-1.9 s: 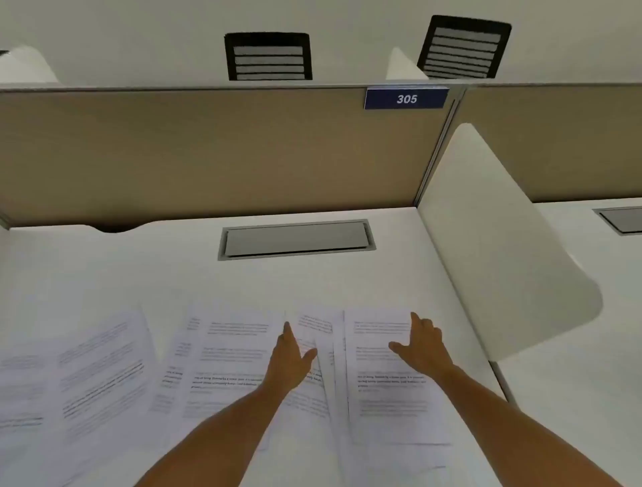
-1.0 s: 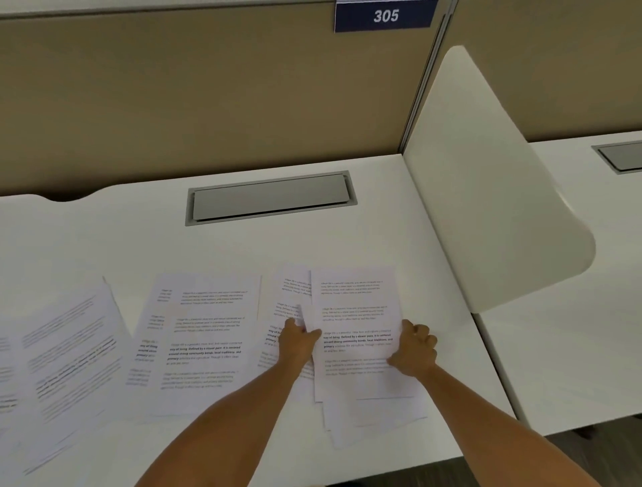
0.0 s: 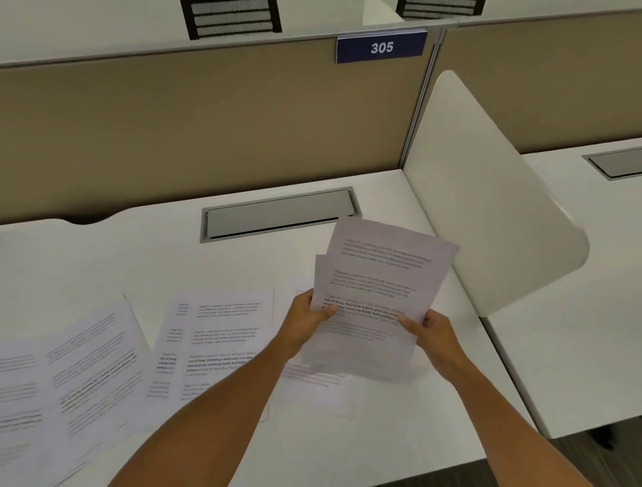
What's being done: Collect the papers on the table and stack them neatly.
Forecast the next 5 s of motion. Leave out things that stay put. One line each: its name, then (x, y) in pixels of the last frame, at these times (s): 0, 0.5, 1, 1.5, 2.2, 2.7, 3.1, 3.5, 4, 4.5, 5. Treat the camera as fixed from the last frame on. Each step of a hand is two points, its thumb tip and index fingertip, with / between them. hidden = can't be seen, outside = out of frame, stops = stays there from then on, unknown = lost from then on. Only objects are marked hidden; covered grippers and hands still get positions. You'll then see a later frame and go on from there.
stack of printed papers: (376, 299) (344, 306) (314, 340) (310, 350) (302, 341) (236, 350) (223, 355) (226, 356) (224, 357) (213, 362) (183, 356)
left hand: (339, 306)/(339, 291) (314, 309)/(315, 297) (289, 330)/(289, 323) (284, 345)/(276, 328) (277, 334)/(278, 323) (209, 341)/(209, 329) (199, 356)/(194, 347) (199, 356)/(192, 348) (199, 358)/(196, 346) (187, 361)/(187, 346) (159, 354)/(161, 346)
right hand: (398, 317)/(398, 305) (371, 316)/(368, 305) (335, 347)/(336, 346) (322, 354)/(345, 344) (312, 347)/(322, 336) (258, 343)/(263, 331) (247, 348)/(262, 335) (251, 349)/(269, 336) (243, 354)/(271, 333) (238, 352)/(244, 344) (209, 345)/(215, 335)

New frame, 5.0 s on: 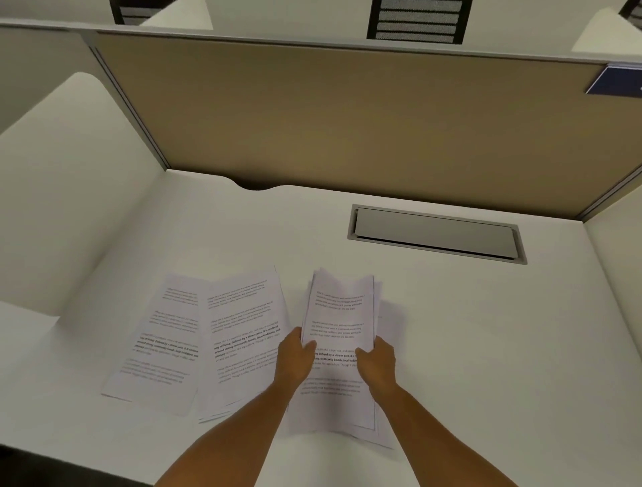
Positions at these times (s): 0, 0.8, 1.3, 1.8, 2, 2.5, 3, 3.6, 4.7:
stack of printed papers: (337, 353) (343, 363) (355, 366) (360, 372) (362, 375) (354, 375) (345, 363) (343, 350) (335, 347)
left hand: (313, 342)/(312, 333) (314, 350)/(303, 339) (329, 355)/(323, 335) (334, 369)/(331, 348) (332, 371)/(329, 348) (324, 363)/(325, 345) (318, 336)/(315, 322) (320, 326)/(313, 315) (313, 324)/(305, 306)
right hand: (360, 351)/(362, 342) (357, 366)/(386, 350) (371, 364)/(401, 354) (389, 369)/(390, 361) (390, 369)/(391, 352) (382, 377)/(383, 364) (371, 365)/(385, 364) (361, 359)/(386, 352) (352, 340)/(359, 337)

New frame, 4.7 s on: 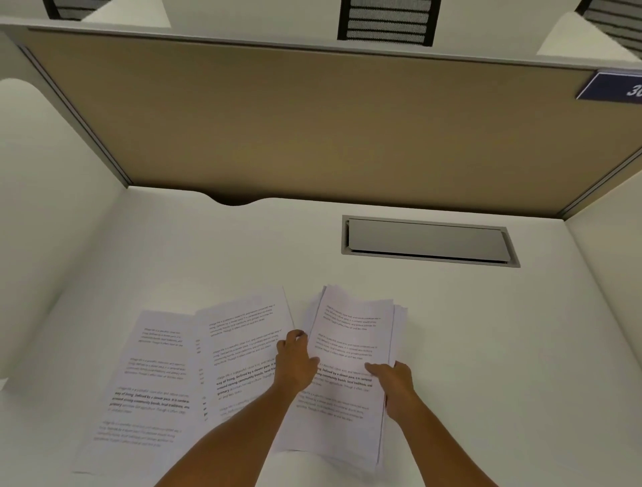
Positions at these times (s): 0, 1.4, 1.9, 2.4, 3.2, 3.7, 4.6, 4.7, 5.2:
stack of printed papers: (344, 378) (315, 366) (247, 377) (246, 377) (249, 378) (209, 390) (164, 400) stops
left hand: (317, 355)/(306, 334) (277, 362)/(267, 345) (213, 379)/(196, 372) (214, 383)/(185, 382) (217, 380)/(217, 366) (168, 395)/(170, 372) (128, 397)/(126, 382) (129, 397)/(127, 384) (133, 400)/(129, 388)
right hand: (363, 370)/(368, 364) (339, 346)/(341, 329) (271, 370)/(267, 349) (272, 366)/(287, 345) (271, 378)/(279, 368) (234, 381)/(252, 358) (191, 397)/(198, 380) (193, 396)/(201, 379) (191, 392)/(212, 365)

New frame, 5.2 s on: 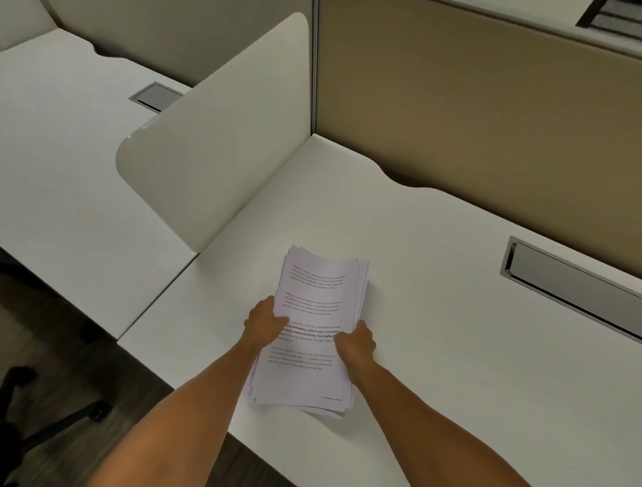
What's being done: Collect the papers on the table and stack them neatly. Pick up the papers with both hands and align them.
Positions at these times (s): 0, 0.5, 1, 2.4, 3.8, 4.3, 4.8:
stack of printed papers: (312, 331) (318, 336) (429, 339) (582, 439) (598, 443) (609, 442) (602, 445)
left hand: (288, 318)/(284, 307) (293, 323)/(288, 302) (398, 331)/(395, 314) (555, 416)/(539, 380) (569, 404)/(549, 368) (577, 420)/(555, 390) (565, 421)/(568, 400)
right hand: (338, 336)/(353, 321) (340, 343)/(358, 326) (459, 362)/(470, 346) (623, 461)/(622, 427) outside outside (637, 461)/(638, 449)

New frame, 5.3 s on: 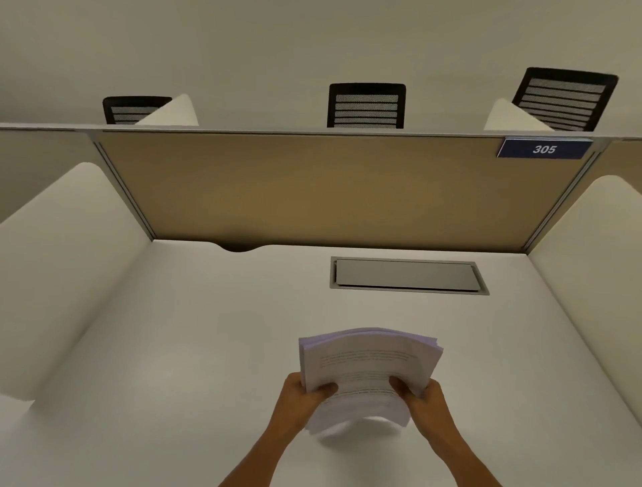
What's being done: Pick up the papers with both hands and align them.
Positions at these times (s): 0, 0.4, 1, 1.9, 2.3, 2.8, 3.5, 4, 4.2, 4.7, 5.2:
stack of printed papers: (363, 378) (355, 384) (363, 391) (339, 409) (333, 401) (332, 400) (335, 395) (337, 401) (339, 401) stops
left hand: (336, 387)/(333, 371) (327, 397)/(325, 387) (318, 366)/(327, 363) (287, 386)/(287, 388) (287, 386)/(283, 385) (290, 404)/(281, 392) (292, 401)/(283, 391) (286, 402)/(283, 393) (288, 405)/(283, 389) (290, 403)/(283, 382) (286, 400)/(286, 389)
right hand: (392, 379)/(389, 374) (385, 384)/(381, 385) (370, 366)/(358, 364) (390, 412)/(391, 387) (382, 414)/(381, 397) (378, 404)/(377, 392) (379, 398)/(382, 385) (388, 401)/(389, 392) (389, 404)/(388, 389) (391, 405)/(394, 391) (394, 404)/(393, 386)

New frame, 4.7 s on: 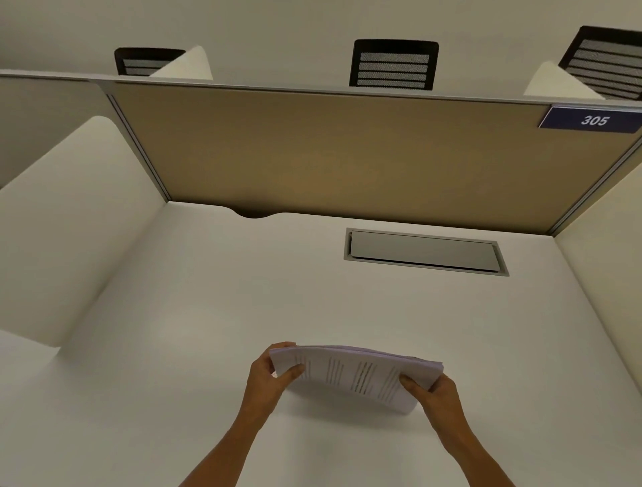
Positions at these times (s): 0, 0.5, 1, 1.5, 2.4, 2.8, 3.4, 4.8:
stack of printed papers: (353, 375) (355, 373) (354, 374) (357, 375) (374, 343) (365, 339) (354, 345) (355, 350)
left hand: (302, 368)/(296, 348) (298, 365)/(299, 355) (295, 364)/(301, 356) (302, 366)/(307, 357) (357, 315)/(366, 318) (331, 313)/(338, 313) (320, 323)/(326, 320) (323, 339)/(327, 329)
right hand: (402, 378)/(406, 364) (405, 377)/(406, 360) (405, 379)/(404, 371) (405, 383)/(404, 378) (392, 312)/(387, 304) (423, 311)/(417, 309) (392, 335)/(386, 340) (390, 338)/(380, 338)

